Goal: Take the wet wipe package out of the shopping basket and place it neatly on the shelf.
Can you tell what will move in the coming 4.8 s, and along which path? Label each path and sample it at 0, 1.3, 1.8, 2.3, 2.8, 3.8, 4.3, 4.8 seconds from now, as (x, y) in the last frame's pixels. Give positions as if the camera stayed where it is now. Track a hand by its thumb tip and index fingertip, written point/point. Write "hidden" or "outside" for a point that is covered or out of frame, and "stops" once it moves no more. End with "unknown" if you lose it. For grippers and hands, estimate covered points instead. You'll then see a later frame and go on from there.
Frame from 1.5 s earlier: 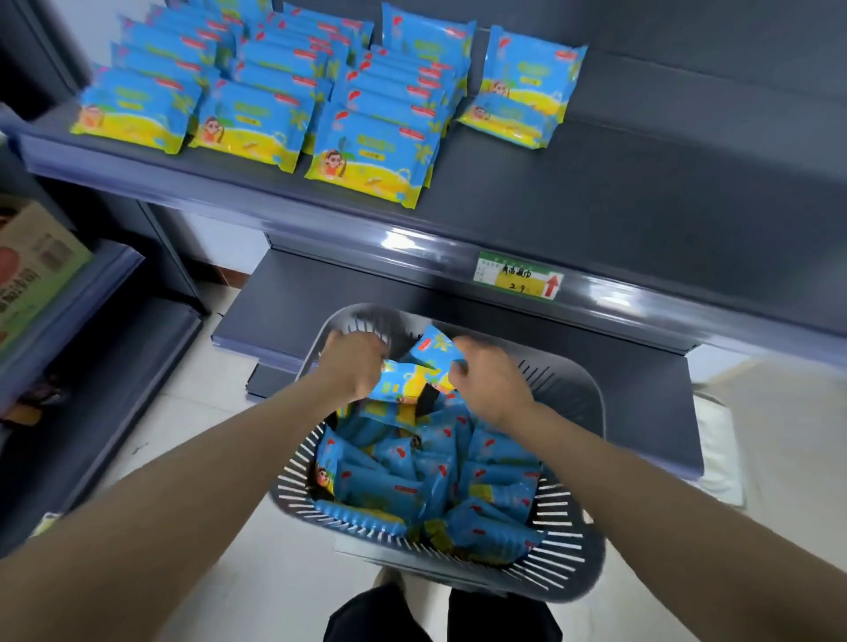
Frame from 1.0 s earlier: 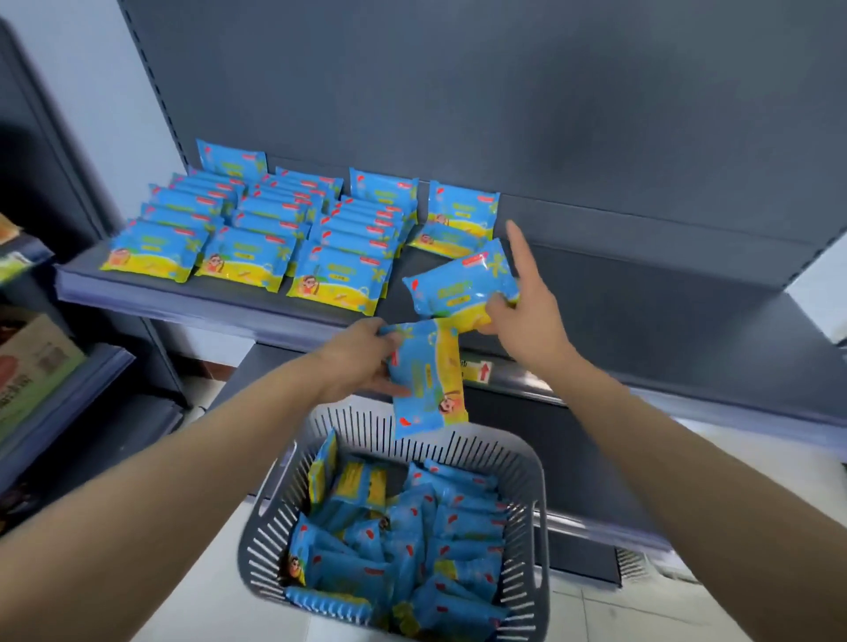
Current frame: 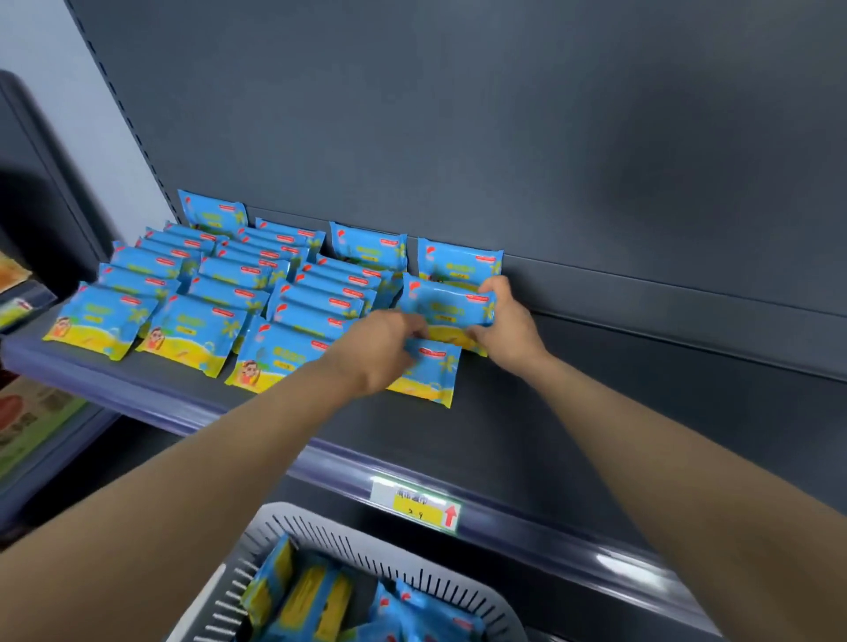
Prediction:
blue and yellow wet wipe pack: (423, 369) (407, 344) stops
blue and yellow wet wipe pack: hidden hidden hidden hidden hidden outside outside (343, 481)
blue and yellow wet wipe pack: hidden hidden hidden hidden hidden outside (406, 533) (436, 364)
left hand: (414, 348)/(425, 328) (371, 279)/(380, 244) (122, 536)/(142, 439) outside outside outside outside/(297, 622) (320, 459)/(330, 449)
right hand: (471, 330)/(480, 296) (433, 279)/(439, 235) (281, 521)/(316, 396) outside outside outside (405, 551)/(425, 505) (457, 370)/(456, 354)

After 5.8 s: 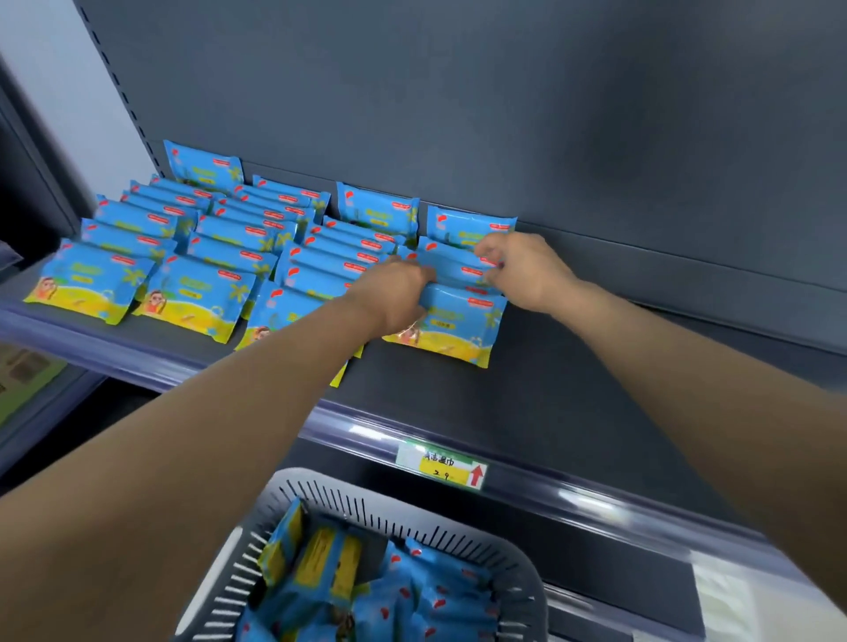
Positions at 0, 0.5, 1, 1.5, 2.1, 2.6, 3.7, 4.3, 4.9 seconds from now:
blue and yellow wet wipe pack: (450, 271) (448, 292) (448, 292) (448, 292) (448, 292) (448, 292) (448, 292) hidden hidden
blue and yellow wet wipe pack: hidden hidden outside outside outside outside (385, 469) (399, 363) (432, 348)
blue and yellow wet wipe pack: hidden hidden hidden hidden outside outside (506, 374) (441, 309) (453, 307)
left hand: (420, 307)/(430, 275) (424, 282)/(427, 238) (340, 349)/(344, 245) (298, 620)/(316, 565) outside/(288, 612) outside (367, 467)/(379, 428) (373, 358)/(386, 332) (409, 331)/(423, 289)
right hand: (493, 271)/(478, 250) (476, 265)/(485, 235) (464, 299)/(496, 203) (366, 641)/(376, 588) outside/(357, 639) outside (495, 369)/(460, 293) (439, 307)/(432, 285) (486, 285)/(470, 273)

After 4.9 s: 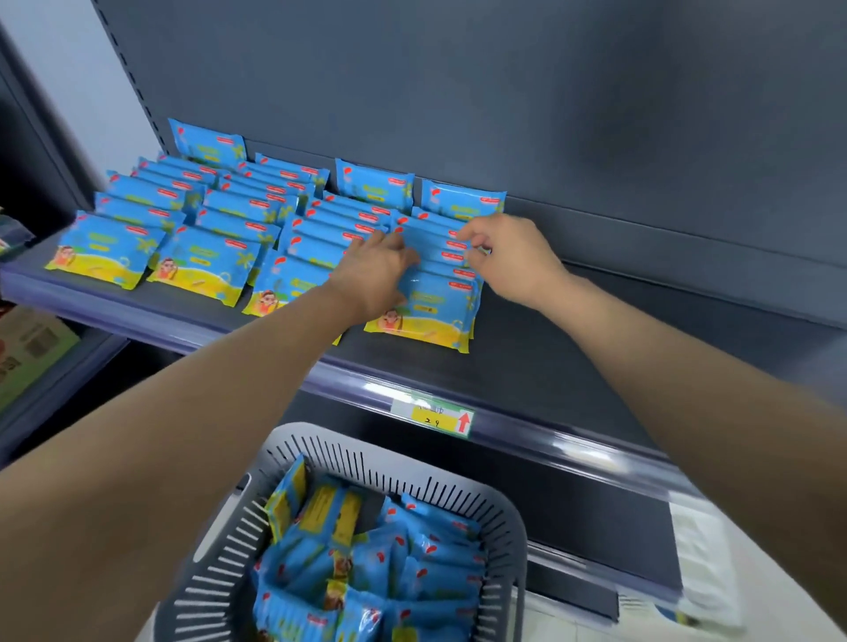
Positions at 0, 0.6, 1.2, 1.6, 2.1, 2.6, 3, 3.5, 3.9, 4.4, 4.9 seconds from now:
blue and yellow wet wipe pack: hidden hidden hidden hidden (360, 565) (344, 599) (366, 489) (469, 362) (541, 308) (541, 282) (544, 250)
blue and yellow wet wipe pack: hidden (423, 637) (423, 637) (423, 637) (424, 641) (432, 604) (452, 438) (593, 286) (598, 252) (551, 244) (560, 224)
left hand: (403, 294)/(416, 256) (388, 260)/(396, 209) (363, 504)/(375, 457) (315, 574)/(330, 546) (350, 610)/(363, 573) (338, 598)/(334, 592) (330, 497)/(334, 482) (439, 365)/(465, 334) (532, 297)/(545, 280) (531, 262)/(531, 247) (530, 226)/(530, 206)
right hand: (473, 248)/(459, 238) (463, 242)/(460, 176) (412, 506)/(409, 457) outside outside/(456, 639) (452, 600)/(444, 582) (481, 446)/(469, 434) (611, 269)/(622, 265) (592, 231)/(601, 208) (539, 225)/(543, 214) (575, 193)/(555, 189)

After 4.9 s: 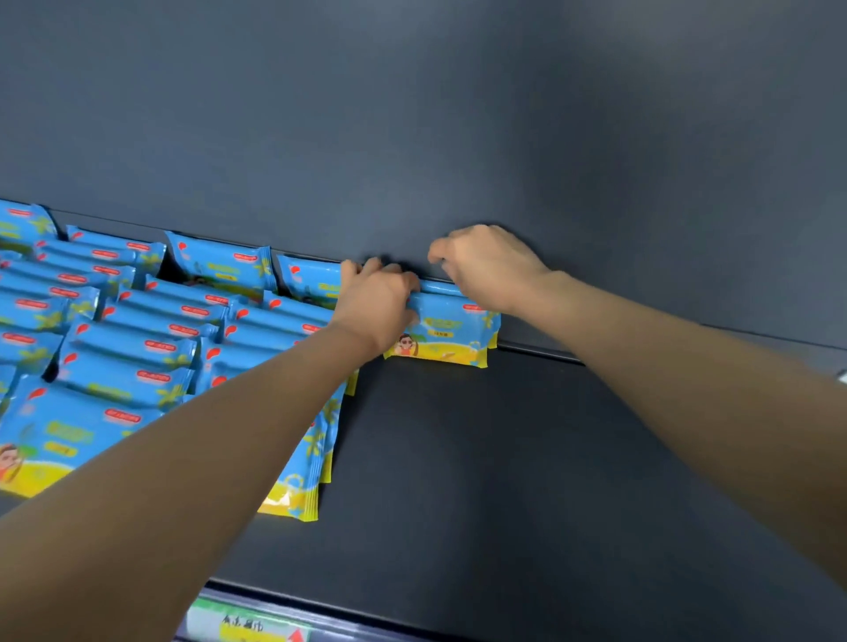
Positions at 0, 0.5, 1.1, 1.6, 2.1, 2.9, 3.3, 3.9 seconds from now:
blue and yellow wet wipe pack: (443, 330) (444, 341) (428, 366) stops
blue and yellow wet wipe pack: hidden hidden hidden hidden hidden outside outside (426, 496)
left hand: (415, 308)/(415, 280) (412, 315)/(411, 264) (115, 426)/(82, 274) outside outside outside outside outside
right hand: (462, 267)/(440, 261) (490, 276)/(482, 274) (349, 327)/(385, 212) outside outside outside outside (500, 507)/(459, 449)

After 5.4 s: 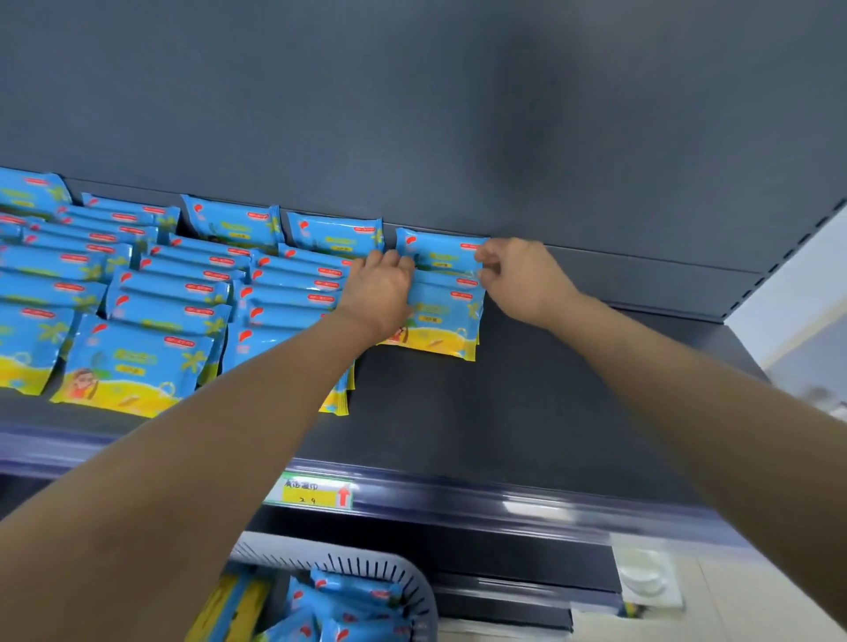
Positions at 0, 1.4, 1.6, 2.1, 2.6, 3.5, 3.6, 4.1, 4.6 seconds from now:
blue and yellow wet wipe pack: (447, 281) (429, 290) stops
blue and yellow wet wipe pack: (232, 606) (232, 606) (232, 606) (232, 606) (230, 614) (248, 565) (275, 538) (403, 398) (427, 378)
blue and yellow wet wipe pack: outside outside outside outside outside (335, 507) (377, 451) (447, 354) (434, 314)
left hand: (412, 303)/(406, 262) outside outside outside/(210, 625) outside/(230, 592) (226, 578)/(209, 581) (249, 549)/(244, 553) (363, 417)/(372, 398) (411, 368)/(418, 333)
right hand: (487, 266)/(479, 252) outside/(232, 610) outside outside outside (391, 479)/(372, 439) (432, 425)/(410, 384) (476, 355)/(459, 328) (462, 309)/(449, 285)

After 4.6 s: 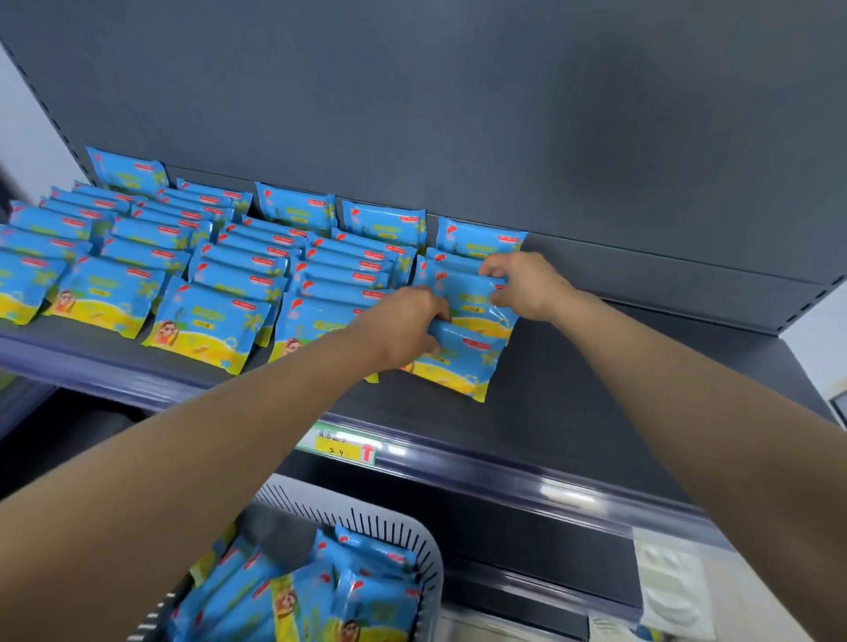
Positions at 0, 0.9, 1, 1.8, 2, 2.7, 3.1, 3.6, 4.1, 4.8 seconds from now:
blue and yellow wet wipe pack: (454, 357) (437, 347) (437, 347) (437, 347) (437, 347) (437, 347) (437, 347) (437, 347) (437, 347) hidden
blue and yellow wet wipe pack: (302, 604) (302, 604) (302, 604) (302, 604) (302, 604) (302, 604) (307, 634) (299, 641) (367, 521) (430, 391)
blue and yellow wet wipe pack: (373, 609) (373, 609) (373, 609) (373, 609) (373, 609) (373, 609) (353, 614) (376, 542) (489, 400) (455, 319)
left hand: (439, 344)/(448, 314) (419, 292)/(433, 239) (397, 274)/(411, 211) (128, 543)/(140, 450) (204, 582)/(229, 513) (264, 603)/(275, 569) (303, 607)/(314, 547) (295, 631)/(302, 608) (332, 505)/(329, 494) (405, 369)/(392, 358)
right hand: (494, 297)/(483, 274) (504, 273)/(506, 227) (484, 265)/(486, 209) (228, 517)/(240, 426) (287, 572)/(295, 516) (358, 603)/(376, 566) (376, 602)/(379, 587) (376, 541)/(379, 501) (479, 371)/(483, 334) (464, 309)/(464, 297)

